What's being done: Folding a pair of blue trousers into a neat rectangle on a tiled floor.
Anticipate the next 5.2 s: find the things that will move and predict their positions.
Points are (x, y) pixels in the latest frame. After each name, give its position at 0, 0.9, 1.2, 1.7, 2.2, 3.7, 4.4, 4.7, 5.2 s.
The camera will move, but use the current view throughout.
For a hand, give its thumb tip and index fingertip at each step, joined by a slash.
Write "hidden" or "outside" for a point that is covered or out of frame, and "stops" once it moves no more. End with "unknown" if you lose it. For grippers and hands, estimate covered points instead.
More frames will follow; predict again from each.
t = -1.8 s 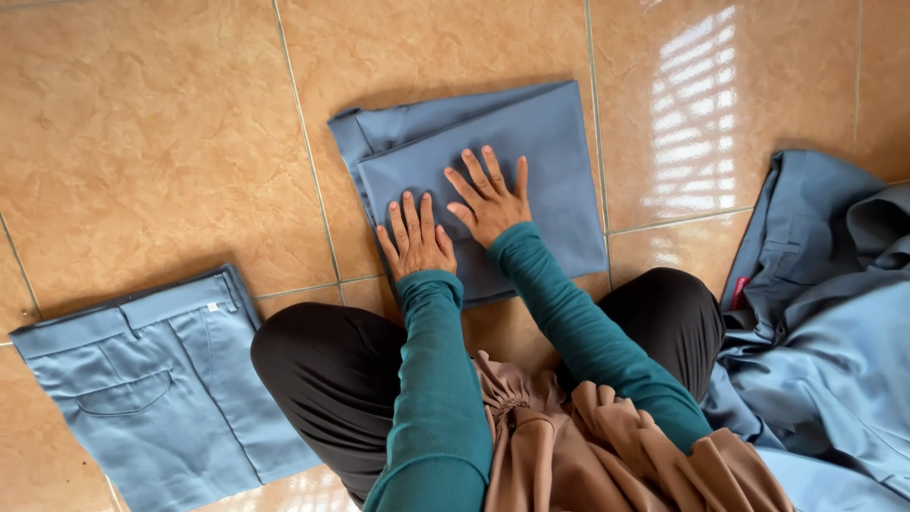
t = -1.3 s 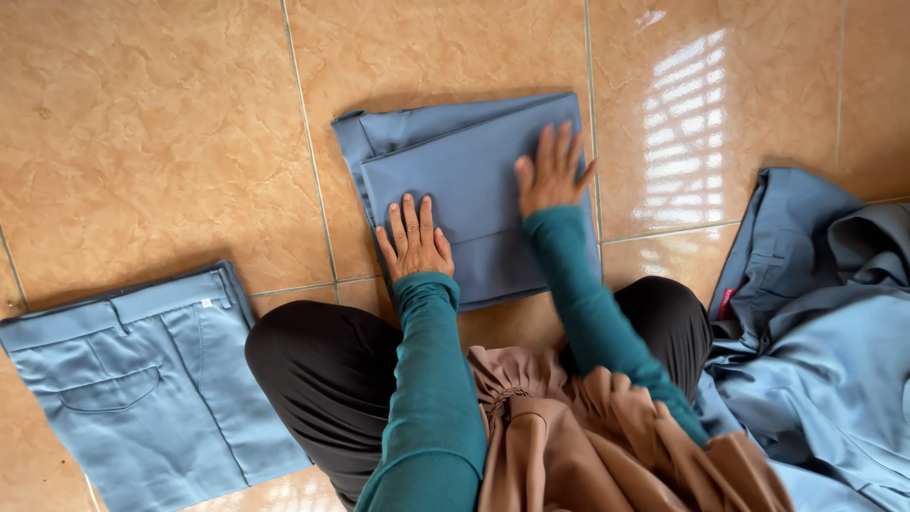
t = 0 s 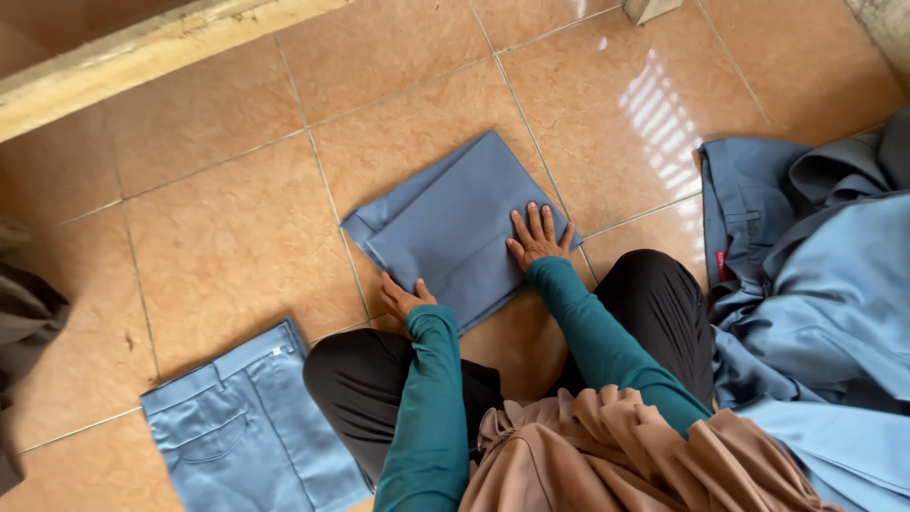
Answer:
folded blue trousers: (458, 228) (471, 262) (436, 261) (475, 229) (475, 247) (471, 196) stops
left hand: (418, 281)/(382, 274) (427, 298)/(415, 305) (448, 238)/(398, 250) (405, 293)/(374, 291) (410, 304)/(393, 310) (492, 275)/(478, 248) (399, 267)/(360, 264) (489, 277)/(474, 249) (441, 240)/(411, 214)
right hand: (507, 240)/(514, 214) (560, 261)/(533, 232) (527, 259)/(522, 257) (518, 279)/(528, 261) (540, 265)/(553, 235) (503, 246)/(513, 218) (506, 249)/(517, 222) (500, 249)/(509, 221) (495, 257)/(503, 229)

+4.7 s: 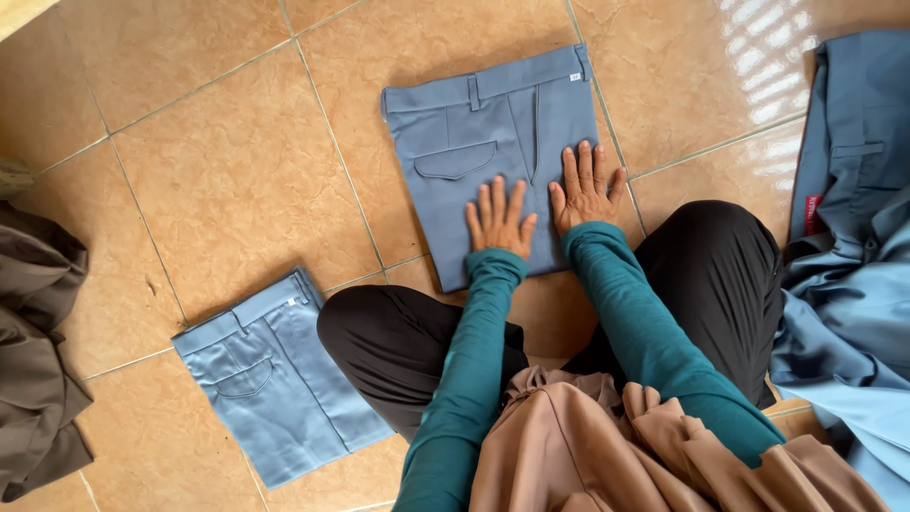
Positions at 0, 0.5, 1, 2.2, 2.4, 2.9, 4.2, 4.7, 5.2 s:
folded blue trousers: (493, 162) (493, 162) (493, 162) (493, 162) (493, 162) (493, 162) (473, 193) (486, 200) (491, 202)
left hand: (536, 216)/(521, 183) (486, 172)/(451, 143) (454, 149)/(413, 132) (536, 237)/(521, 202) (534, 244)/(523, 214) (525, 230)/(513, 200) (444, 221)/(411, 208) (455, 217)/(430, 224) (455, 205)/(427, 206)
right hand: (550, 185)/(566, 150) (544, 195)/(558, 160) (546, 192)/(559, 157) (483, 110)/(489, 69) (491, 185)/(499, 141) (509, 205)/(523, 164) (548, 195)/(565, 166) (554, 197)/(582, 188) (548, 201)/(577, 177)

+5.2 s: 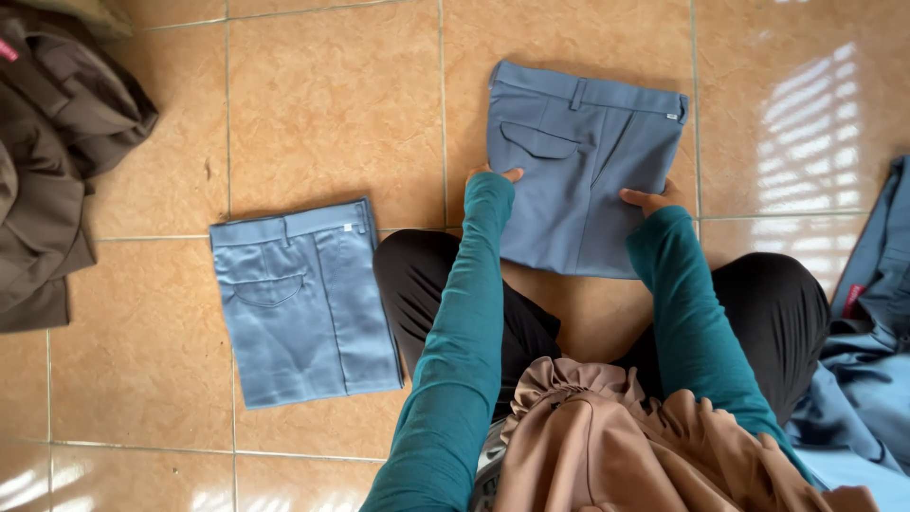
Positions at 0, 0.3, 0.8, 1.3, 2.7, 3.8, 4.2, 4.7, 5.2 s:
folded blue trousers: (583, 171) (540, 153) (288, 216) (281, 267) (259, 254) hidden hidden hidden hidden
left hand: (525, 177)/(490, 176) (485, 140)/(447, 135) (234, 210)/(209, 207) (234, 277)/(217, 286) (328, 164)/(307, 152) (804, 82)/(803, 42) outside (821, 311)/(835, 310) outside
right hand: (618, 192)/(647, 179) (582, 162)/(606, 148) (330, 211)/(350, 188) (329, 290)/(349, 254) (369, 169)/(380, 138) (834, 122)/(891, 102) outside outside outside

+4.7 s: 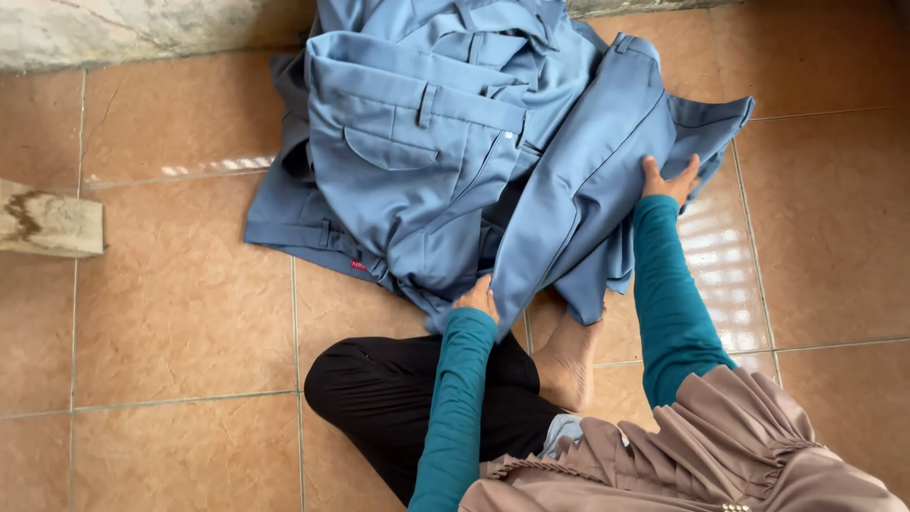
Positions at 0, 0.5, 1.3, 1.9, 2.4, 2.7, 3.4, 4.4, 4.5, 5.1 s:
loose blue trousers: (604, 178) (544, 167) (454, 227) (469, 242) (458, 257) (466, 259) (418, 228) (431, 217) (433, 217) (404, 252)
left hand: (490, 292)/(491, 278) (428, 224)/(430, 208) (355, 258)/(314, 236) (392, 319)/(397, 307) (380, 380)/(360, 350) (412, 361)/(397, 353) (311, 339)/(235, 304) (280, 271)/(268, 272) (285, 265)/(278, 267) (171, 256)/(169, 252)
right hand: (644, 159)/(698, 151) (502, 218)/(484, 183) (411, 184)/(410, 125) (410, 186)/(398, 181) (395, 247)/(384, 225) (418, 248)/(412, 229) (305, 238)/(298, 233) (324, 241)/(311, 261) (323, 239)/(309, 258) (414, 246)/(424, 232)

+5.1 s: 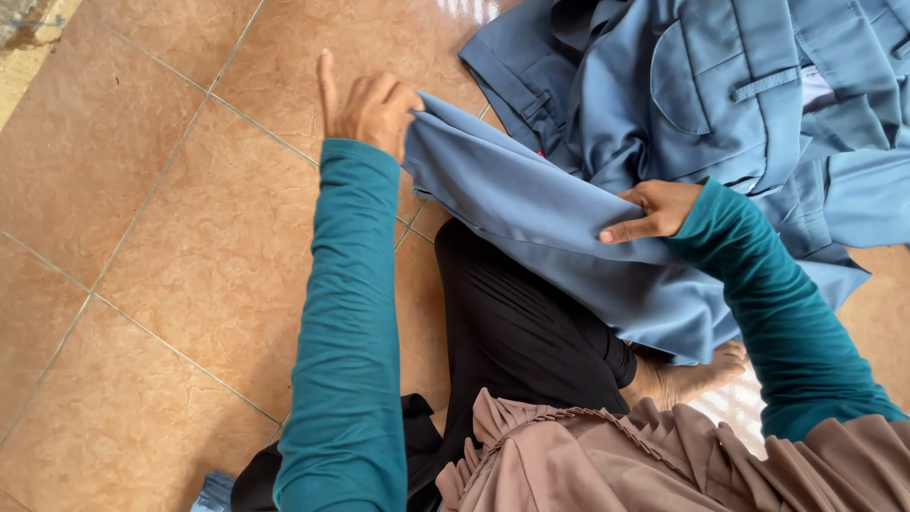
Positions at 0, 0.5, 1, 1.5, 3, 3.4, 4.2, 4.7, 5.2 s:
loose blue trousers: (597, 242) (615, 129) (599, 232) (572, 250) (442, 378) (439, 383) (402, 335) (420, 384) (416, 385)
left hand: (408, 106)/(416, 102) (348, 62)/(366, 47) (385, 297)/(389, 304) (413, 454)/(415, 441) (399, 497)/(375, 472) (515, 381)/(472, 343) (388, 427)/(385, 375) (467, 454)/(440, 435) (481, 426)/(473, 416)
right hand: (610, 243)/(616, 235) (680, 89)/(684, 63) (561, 246)/(550, 246) (528, 300)/(519, 300) (525, 320)/(524, 315) (521, 322)/(516, 317) (575, 195)/(565, 212) (594, 264)/(588, 274) (584, 274)/(583, 256)

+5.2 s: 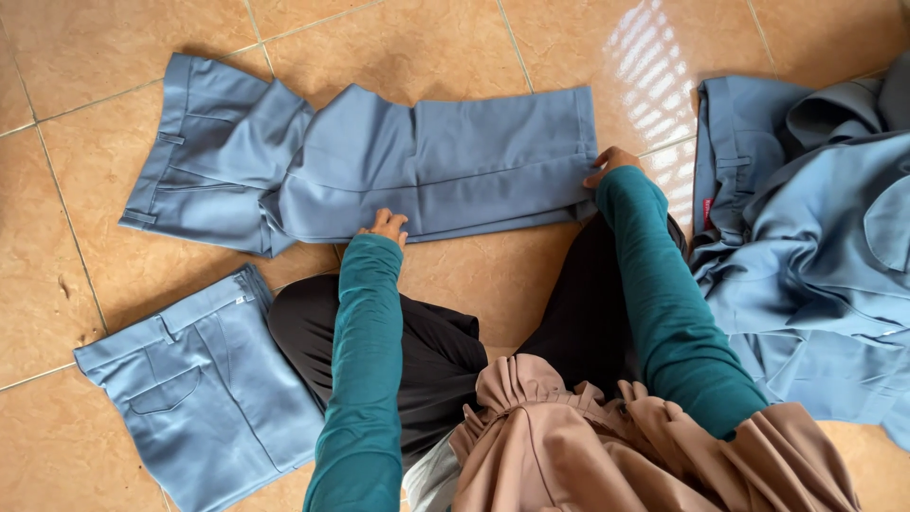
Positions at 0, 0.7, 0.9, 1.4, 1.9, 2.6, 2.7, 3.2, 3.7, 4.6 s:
loose blue trousers: (373, 168) (385, 175) (369, 180) (340, 213) (355, 177) (355, 179) (354, 178) (341, 191) (354, 187) (316, 218)
left hand: (403, 237)/(403, 226) (435, 219)/(434, 208) (410, 198)/(398, 169) (319, 216)/(275, 200) (406, 243)/(402, 234) (400, 246)/(395, 243) (399, 249)/(395, 246) (389, 260)/(387, 260) (409, 247)/(403, 241) (377, 191)/(345, 167)
right hand: (584, 185)/(598, 170) (580, 160)/(590, 160) (579, 160)/(585, 163) (543, 188)/(559, 177) (579, 151)/(588, 157) (565, 182)/(577, 180) (568, 183)/(578, 174) (547, 181)/(571, 166) (580, 168)/(609, 131) (578, 155)/(581, 134)

